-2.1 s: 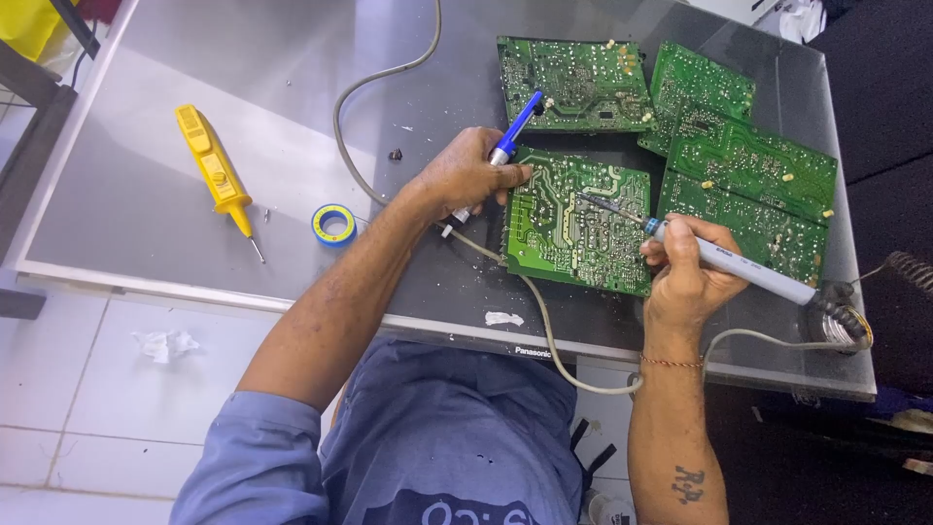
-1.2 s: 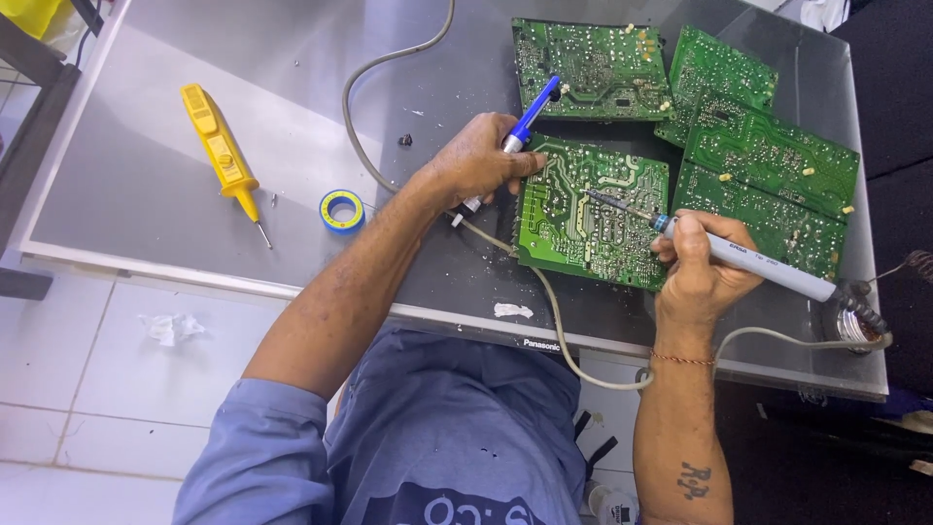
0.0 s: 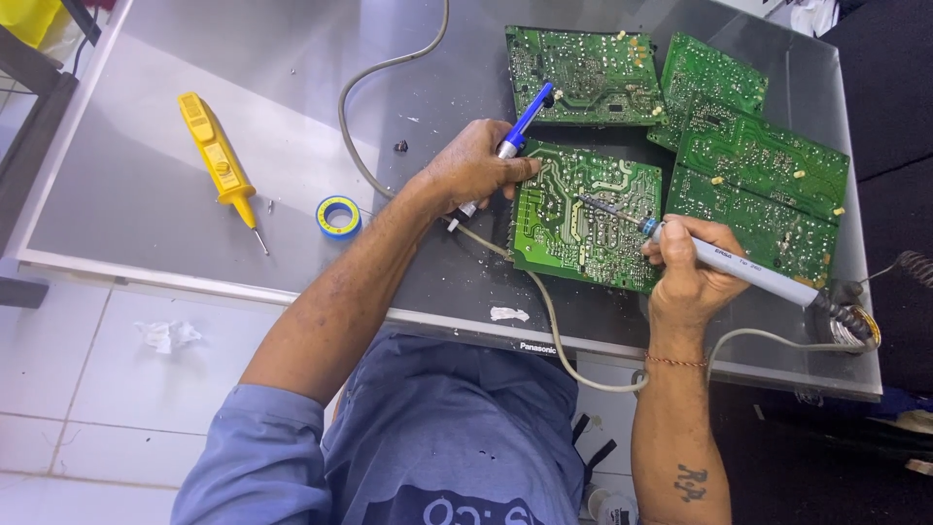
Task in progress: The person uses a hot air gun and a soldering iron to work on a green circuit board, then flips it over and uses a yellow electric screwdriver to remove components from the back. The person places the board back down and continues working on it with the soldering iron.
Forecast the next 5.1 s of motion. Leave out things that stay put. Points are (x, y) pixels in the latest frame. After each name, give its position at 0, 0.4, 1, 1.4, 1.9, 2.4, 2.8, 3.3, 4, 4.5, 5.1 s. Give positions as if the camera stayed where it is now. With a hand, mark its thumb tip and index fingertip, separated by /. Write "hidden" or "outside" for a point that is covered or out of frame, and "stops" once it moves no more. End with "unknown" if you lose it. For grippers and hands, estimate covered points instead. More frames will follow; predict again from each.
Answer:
grey soldering iron: (709, 254) (710, 255) (698, 272) stops
right hand: (669, 221)/(670, 220) (669, 222)/(670, 221) (653, 231)/(658, 231) stops

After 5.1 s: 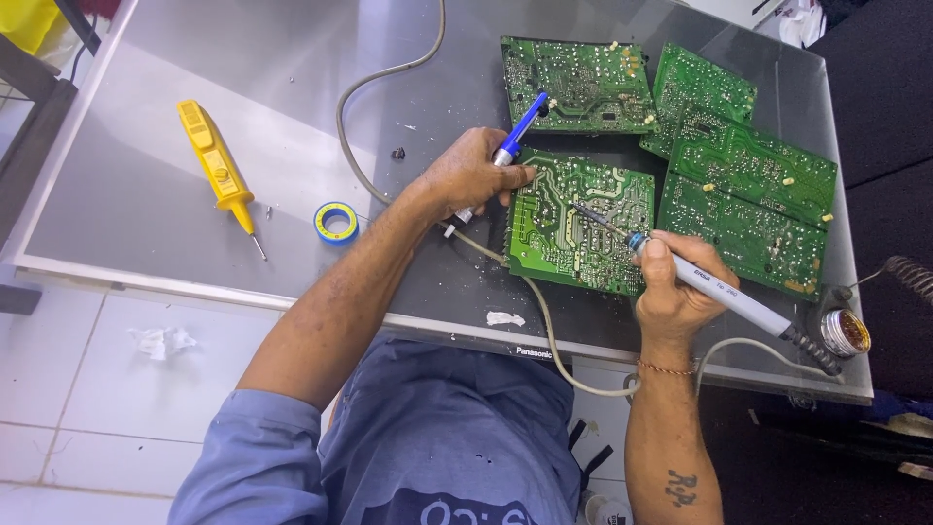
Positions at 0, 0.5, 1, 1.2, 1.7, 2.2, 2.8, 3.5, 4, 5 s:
grey soldering iron: (691, 276) (692, 276) (693, 274) (694, 275) (692, 275) (692, 273) (726, 269) stops
right hand: (651, 240)/(654, 241) (652, 240)/(655, 240) (654, 240)/(656, 237) (653, 240)/(655, 235) (654, 237)/(655, 235) (652, 238)/(655, 235) (696, 241)/(695, 238) (702, 243)/(697, 246) stops

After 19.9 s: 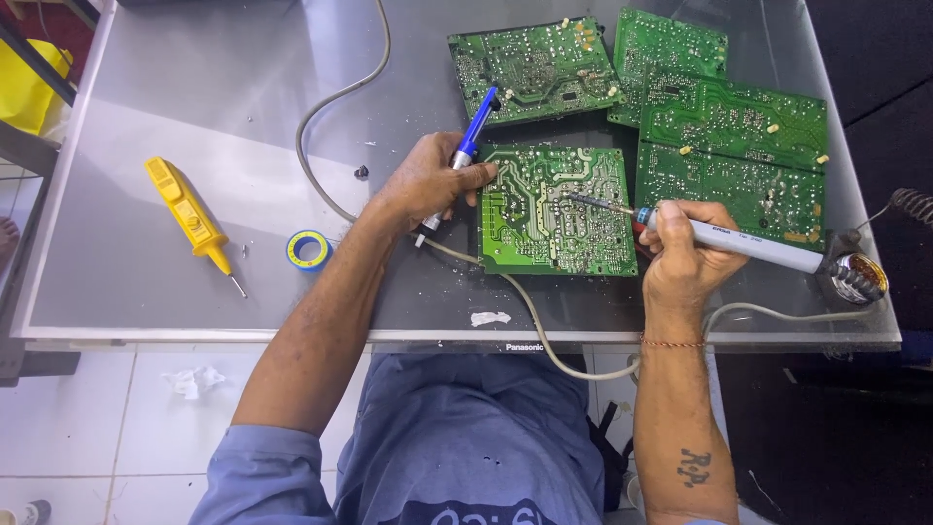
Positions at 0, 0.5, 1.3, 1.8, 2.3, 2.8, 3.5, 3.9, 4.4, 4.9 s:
grey soldering iron: (700, 233) (701, 233) (701, 234) (707, 224) (712, 214) (711, 213) (711, 215) (738, 251) (724, 271) (715, 280)
right hand: (664, 206)/(665, 210) (664, 207)/(665, 212) (664, 205)/(665, 209) (668, 198)/(666, 206) (673, 192)/(668, 200) (672, 195)/(668, 201) (672, 197)/(669, 200) (700, 227)/(702, 229) (694, 246)/(690, 246) (682, 257)/(682, 253)

